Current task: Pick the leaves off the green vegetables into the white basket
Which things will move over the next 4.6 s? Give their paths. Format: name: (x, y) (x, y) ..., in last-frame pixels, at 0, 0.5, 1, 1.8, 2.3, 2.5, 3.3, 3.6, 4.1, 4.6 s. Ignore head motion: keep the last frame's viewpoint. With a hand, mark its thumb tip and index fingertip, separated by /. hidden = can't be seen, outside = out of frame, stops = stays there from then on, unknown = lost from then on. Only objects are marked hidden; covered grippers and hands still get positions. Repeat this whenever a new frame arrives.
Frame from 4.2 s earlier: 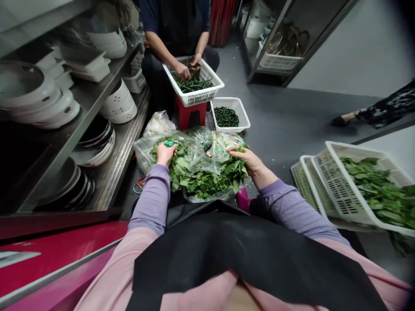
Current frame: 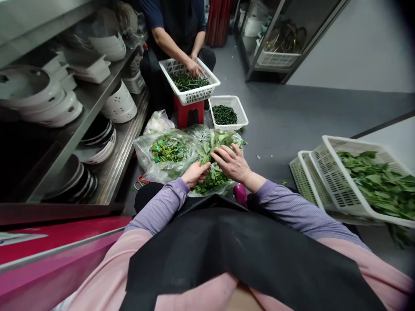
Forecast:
bunch of leafy green stalks: (215, 147) (207, 147) (208, 145) (200, 141) (199, 142) (201, 142) (202, 145) (203, 145) (199, 142) (197, 140)
left hand: (213, 163)/(209, 170) (208, 161)/(202, 163) (207, 159)/(201, 162) (203, 156)/(194, 154) (203, 158)/(196, 156) (205, 159)/(198, 157) (207, 161)/(199, 160) (207, 161)/(199, 159) (205, 158)/(197, 158) (202, 154)/(195, 158)
right hand: (222, 164)/(213, 158) (215, 158)/(207, 156) (214, 160)/(207, 159) (218, 165)/(213, 162) (205, 167)/(208, 169) (205, 164)/(206, 170) (211, 163)/(209, 163) (233, 144)/(229, 144) (217, 162)/(216, 161) (219, 163)/(220, 165)

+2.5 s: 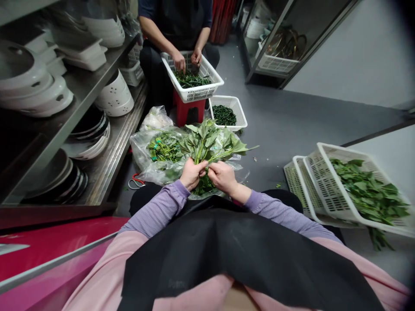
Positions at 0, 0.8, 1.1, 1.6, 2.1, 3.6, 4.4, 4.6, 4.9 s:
bunch of leafy green stalks: (206, 144) (207, 147) (208, 147) (204, 144) (202, 141) (180, 131) (197, 139) (200, 140) (207, 143)
handful of picked green leaves: hidden hidden hidden (240, 161) (238, 160) (232, 150) (230, 148) hidden hidden
left hand: (211, 163)/(203, 159) (213, 164)/(204, 163) (213, 164)/(203, 162) (211, 161)/(202, 161) (208, 157)/(200, 160) (183, 147)/(178, 147) (196, 155)/(191, 153) (197, 156)/(192, 155) (202, 160)/(199, 160)
right hand: (210, 167)/(210, 173) (215, 166)/(213, 167) (241, 148)/(236, 148) (222, 165)/(220, 164) (223, 166)/(224, 169) (209, 153)/(203, 151) (209, 150)/(206, 152) (220, 145)/(215, 145) (206, 160)/(204, 158)

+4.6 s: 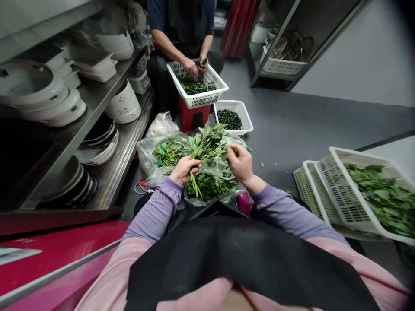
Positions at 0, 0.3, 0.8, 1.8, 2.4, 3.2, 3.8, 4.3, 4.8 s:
bunch of leafy green stalks: (205, 147) (212, 149) (211, 149) (213, 145) (213, 146) (209, 143) (205, 140) (194, 143) (205, 141)
handful of picked green leaves: hidden hidden hidden hidden (235, 166) (243, 166) (235, 152) (237, 157) (221, 176)
left hand: (202, 163)/(198, 162) (207, 167)/(204, 167) (210, 167)/(206, 165) (207, 161)/(199, 162) (209, 162)/(201, 163) unknown
right hand: (226, 151)/(221, 152) (212, 166)/(209, 165) (216, 173)/(215, 171) (261, 144)/(254, 145) (219, 169)/(218, 172) (247, 147)/(244, 155) (230, 166)/(223, 161) (218, 168)/(217, 167) (225, 157)/(220, 162)

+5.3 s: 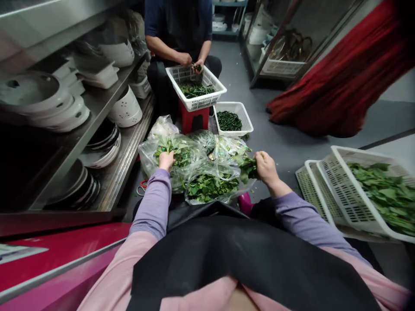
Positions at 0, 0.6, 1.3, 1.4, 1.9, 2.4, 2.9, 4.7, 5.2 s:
bunch of leafy green stalks: (171, 150) (207, 146) (208, 148) (207, 149) (208, 150) (207, 148) (209, 150) (242, 147) (243, 150)
handful of picked green leaves: (246, 166) (238, 153) (235, 155) (235, 155) (235, 157) (233, 150) (236, 154) hidden hidden
left hand: (176, 151)/(175, 153) (201, 155)/(196, 159) (206, 158)/(204, 163) (205, 158)/(203, 163) (212, 163)/(207, 167) (207, 160)/(201, 163) (210, 164)/(203, 165) (247, 159)/(230, 163) (237, 163)/(230, 169)
right hand: (258, 154)/(256, 158) (223, 168)/(216, 163) (212, 167)/(210, 166) (214, 167)/(211, 166) (213, 166)/(213, 165) (246, 139)/(241, 138) (214, 166)/(214, 164) unknown

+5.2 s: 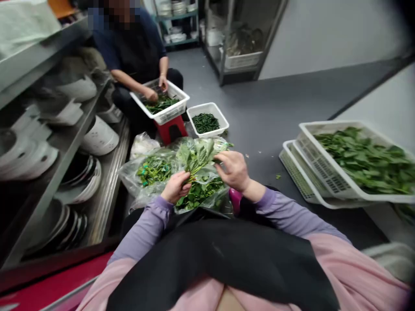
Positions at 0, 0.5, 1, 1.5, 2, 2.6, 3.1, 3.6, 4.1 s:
bunch of leafy green stalks: (196, 159) (165, 168) (168, 169) (167, 169) (165, 169) (167, 167) (167, 168) (142, 166) (175, 174)
handful of picked green leaves: hidden hidden hidden hidden hidden (201, 167) (203, 167) (226, 204) (202, 164)
left hand: (191, 173)/(190, 179) (169, 178)/(172, 182) (173, 187)/(174, 182) (175, 187)/(173, 187) (171, 184)/(170, 186) (172, 183)/(171, 185) (164, 181)/(166, 183) (142, 172)/(145, 173) (172, 185)/(175, 184)
right hand: (218, 168)/(213, 161) (186, 181)/(183, 179) (181, 182)/(182, 180) (180, 182)/(182, 183) (190, 164)/(193, 166) (191, 179)/(195, 184) (198, 185)/(202, 185) (211, 188)/(211, 185) (192, 189)/(190, 183)

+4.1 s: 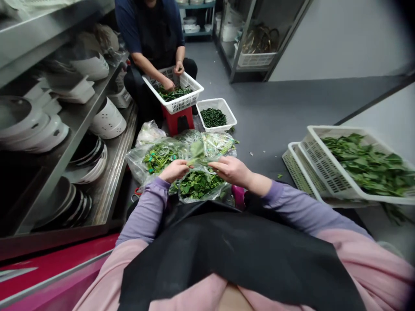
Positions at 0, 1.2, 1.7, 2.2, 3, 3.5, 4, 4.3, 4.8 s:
bunch of leafy green stalks: (195, 157) (172, 152) hidden hidden hidden hidden hidden hidden hidden
handful of picked green leaves: (222, 150) hidden (337, 134) hidden hidden hidden hidden hidden hidden
loose leafy green sprig: hidden hidden hidden (222, 172) (210, 174) (209, 171) (212, 171) (218, 168) (212, 166)
left hand: (189, 169)/(191, 168) (175, 150)/(172, 150) (222, 175)/(219, 174) unknown

